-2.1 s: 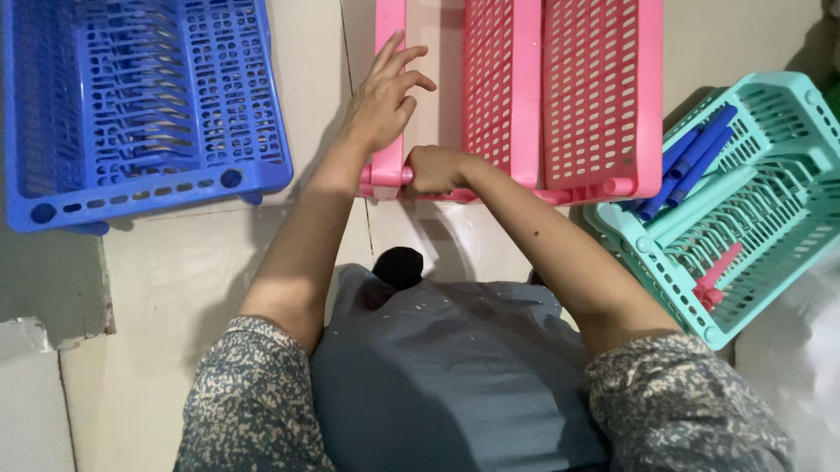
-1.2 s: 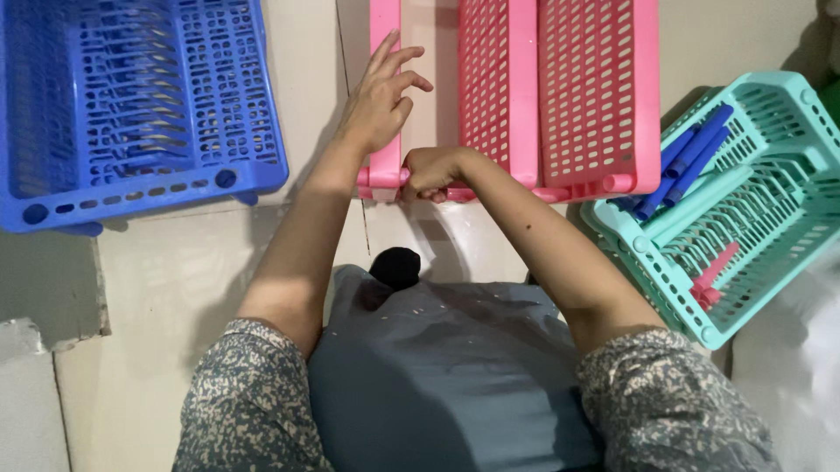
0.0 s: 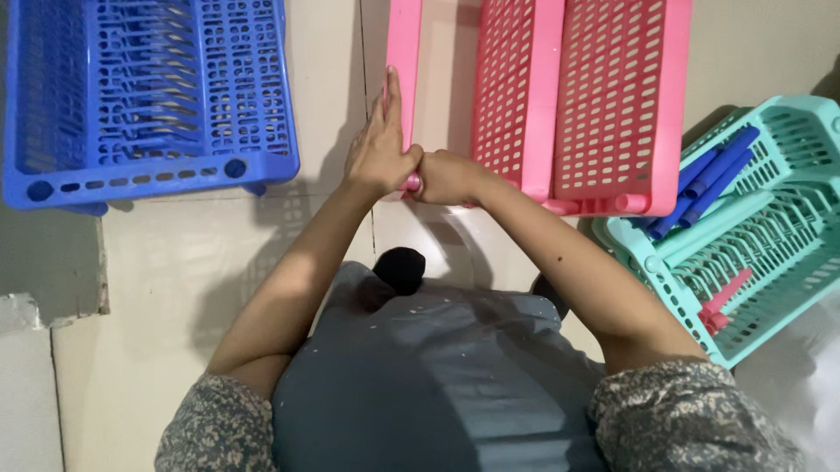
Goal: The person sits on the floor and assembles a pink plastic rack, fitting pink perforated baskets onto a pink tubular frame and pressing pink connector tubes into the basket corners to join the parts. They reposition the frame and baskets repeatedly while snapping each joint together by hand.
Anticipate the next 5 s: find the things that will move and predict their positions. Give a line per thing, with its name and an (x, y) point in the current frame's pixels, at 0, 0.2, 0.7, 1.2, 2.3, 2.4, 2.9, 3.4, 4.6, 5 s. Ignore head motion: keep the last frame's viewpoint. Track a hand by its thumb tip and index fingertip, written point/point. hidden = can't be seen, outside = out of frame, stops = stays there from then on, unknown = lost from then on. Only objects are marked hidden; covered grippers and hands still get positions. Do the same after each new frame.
pink three-tier plastic rack: (532, 76) (537, 81) (537, 80) (537, 71) (540, 77) (540, 76) (543, 78) (543, 87) stops
pink connector tube: (462, 185) (463, 183) (463, 183) (463, 183) (467, 180) (467, 180) (467, 187) (458, 181) (477, 214) (480, 218)
left hand: (417, 150)/(387, 60) (414, 149)/(387, 60) (418, 145)/(387, 59) (415, 138)/(386, 60) (419, 140)/(389, 58) (419, 141)/(389, 60) (414, 141)/(386, 61) (414, 134)/(384, 53) (520, 241)/(502, 232) (527, 236)/(515, 230)
right hand: (410, 196)/(416, 182) (425, 186)/(426, 169) (429, 167)/(430, 162) (409, 214)/(410, 209) (431, 168)/(429, 160) (431, 169)/(429, 158) (435, 179)/(421, 155) (452, 191)/(439, 146) (538, 166)/(586, 116) (538, 168)/(583, 114)

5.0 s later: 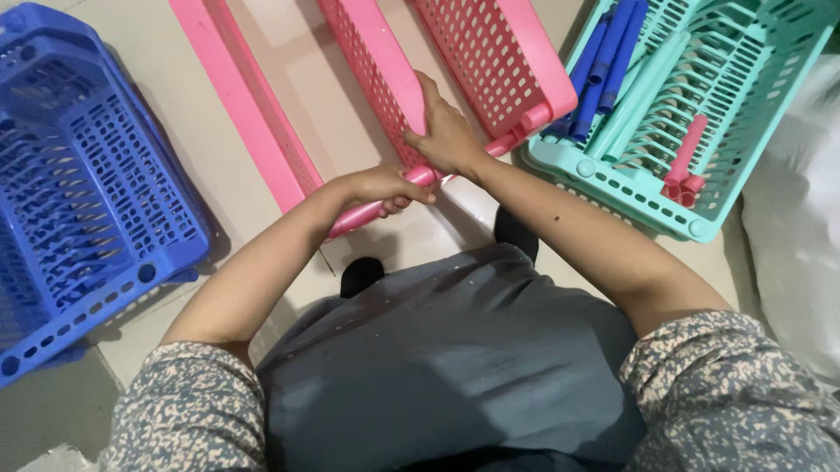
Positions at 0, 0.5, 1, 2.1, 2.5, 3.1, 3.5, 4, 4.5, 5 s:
pink three-tier plastic rack: (367, 63) (359, 68) (350, 57) (340, 68) (350, 73) (344, 63) (348, 67) (327, 63) (350, 53) (365, 66)
pink connector tube: (381, 203) (388, 202) (383, 203) (382, 210) (382, 189) (381, 190) (391, 191) (395, 197) (409, 174) (410, 162)
left hand: (430, 200)/(421, 199) (428, 189)/(423, 172) (437, 196)/(429, 204) (443, 189)/(421, 191) (431, 171)/(416, 178) (433, 178)/(419, 182) (429, 177)/(416, 186) (430, 173)/(415, 182) (374, 153)/(368, 165) (363, 131)/(359, 147)
right hand: (406, 134)/(418, 66) (413, 135)/(419, 64) (409, 135)/(415, 64) (401, 140)/(403, 69) (406, 115)/(406, 40) (407, 116)/(404, 44) (408, 116)/(403, 45) (401, 121)/(390, 56) (411, 90)/(405, 20) (379, 180)/(386, 182)

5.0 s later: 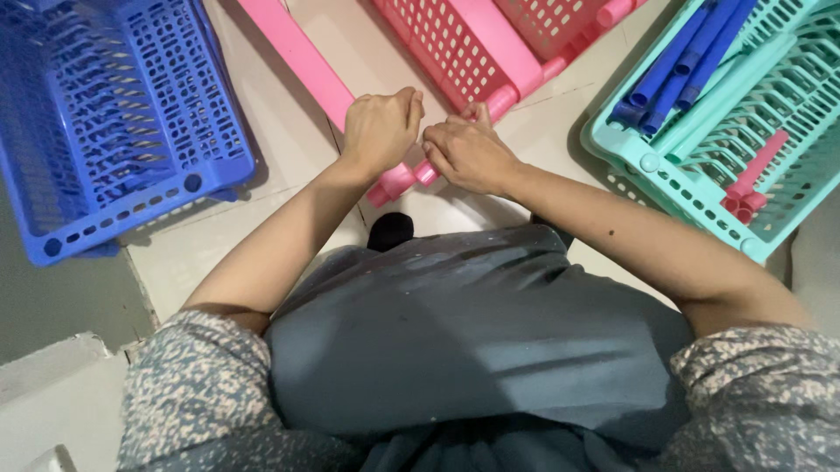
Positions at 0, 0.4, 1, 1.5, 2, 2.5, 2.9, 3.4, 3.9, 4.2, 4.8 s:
pink three-tier plastic rack: (433, 24) (428, 26) outside outside outside outside outside outside outside outside outside
pink connector tube: (463, 135) (465, 139) (466, 150) (465, 150) (465, 158) (465, 153) (465, 155) (467, 155) (476, 156) (476, 158) (521, 138)
left hand: (420, 95)/(412, 111) (419, 89)/(413, 107) (451, 114)/(431, 122) (522, 129)/(494, 130) (514, 133)/(499, 139) (509, 144)/(498, 132) (508, 140)/(495, 138) (505, 121)/(495, 110) (524, 136)/(502, 136) (511, 134)/(496, 148) (498, 156)/(473, 151)
right hand: (429, 149)/(434, 152) (432, 154)/(432, 155) (495, 36)/(503, 16) (475, 62)/(494, 24) (477, 60)/(492, 15) (479, 59)/outside (479, 59)/outside (488, 58)/(494, 6) (486, 62)/(489, 2) (485, 63)/(489, 4) (499, 49)/outside

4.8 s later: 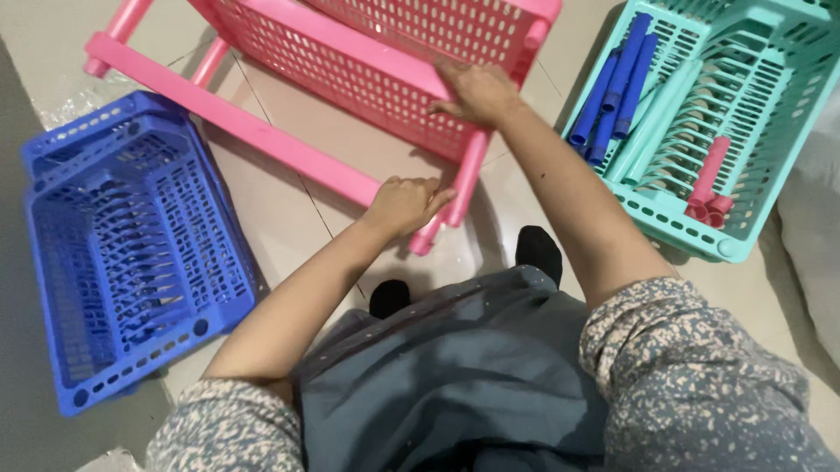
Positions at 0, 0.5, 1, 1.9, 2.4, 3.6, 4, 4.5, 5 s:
pink connector tube: (469, 177) (492, 163) (498, 160) (499, 160) (493, 164) (495, 172) (494, 175) stops
left hand: (450, 196)/(429, 198) (458, 161)/(458, 154) (445, 146)/(462, 89) (452, 155)/(433, 173) (448, 155)/(431, 171) (453, 171)/(440, 182) (452, 175)/(442, 183) (452, 170)/(439, 179) (450, 167)/(436, 178)
right hand: (428, 112)/(440, 60) (469, 148)/(473, 146) (473, 147)/(479, 147) (479, 140)/(482, 143) (479, 147)/(487, 147) (479, 139)/(476, 144) (478, 148)/(477, 147) (478, 151)/(472, 152) (472, 154)/(479, 156)

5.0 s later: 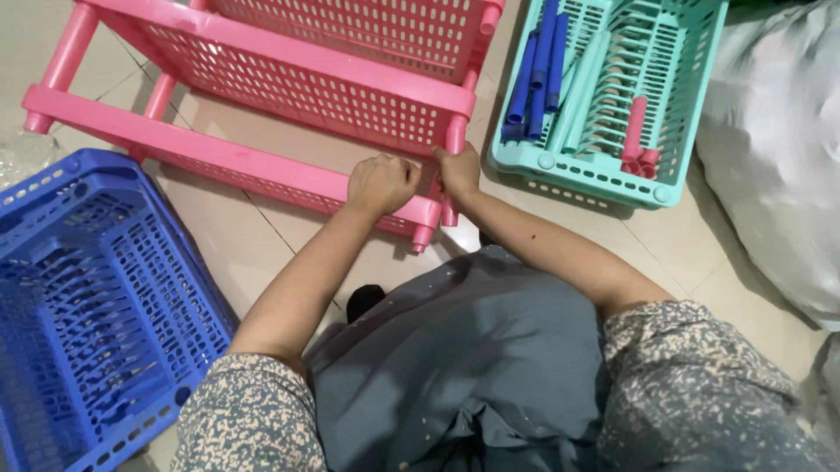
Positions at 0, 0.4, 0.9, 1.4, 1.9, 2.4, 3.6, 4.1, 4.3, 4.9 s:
pink three-tier plastic rack: (280, 73) (277, 73) (281, 74) (271, 67) (295, 62) (294, 61) (284, 78) (281, 82) (284, 70) (318, 67)
pink connector tube: (453, 169) (453, 170) (452, 172) (486, 184) (580, 143) (649, 141) (664, 129) stops
left hand: (415, 166)/(403, 179) (416, 168)/(407, 178) (415, 171)/(410, 179) (414, 170)/(408, 180) (418, 170)/(409, 179) (417, 171)/(411, 178) (428, 233)/(418, 198) (425, 235)/(415, 199) (423, 237)/(413, 200) (421, 214)/(398, 169)
right hand: (435, 150)/(443, 152) (443, 147)/(432, 147) (438, 152)/(443, 150) (471, 150)/(476, 156) (583, 127)/(571, 126) (669, 131)/(658, 129) (505, 162)/(503, 156) (467, 201)/(464, 201) (467, 201)/(464, 200) (484, 148)/(454, 163)

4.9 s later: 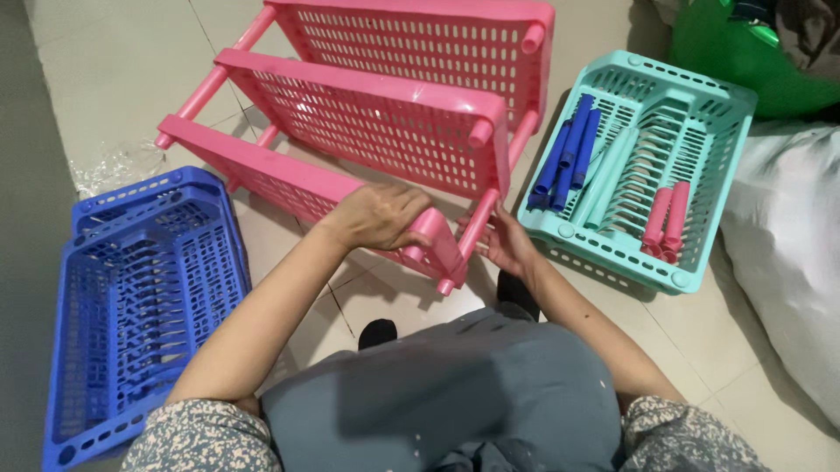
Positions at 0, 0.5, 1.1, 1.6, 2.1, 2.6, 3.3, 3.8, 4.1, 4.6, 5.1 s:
pink three-tier plastic rack: (367, 121) (393, 126) (397, 149) (427, 119) (383, 138) (344, 156) (372, 121) (414, 123) (421, 124) (401, 95) (395, 68)
left hand: (432, 243)/(418, 204) (371, 183)/(352, 145) (381, 331)/(334, 265) (317, 311)/(173, 254) (290, 209)/(228, 153) (333, 345)/(241, 301) (291, 275)/(242, 241) (223, 79)/(262, 74) (290, 131)/(320, 102) (276, 226)/(310, 188) (309, 232)/(323, 202)
right hand: (500, 202)/(473, 214) (525, 160)/(500, 174) (470, 165)/(459, 174) (533, 116)/(529, 119) (465, 172)/(441, 182) (396, 193)/(371, 191) (436, 114)/(422, 121) (499, 112)/(500, 130) (530, 99)/(530, 119) (525, 39)/(527, 73) (443, 94)/(455, 101)

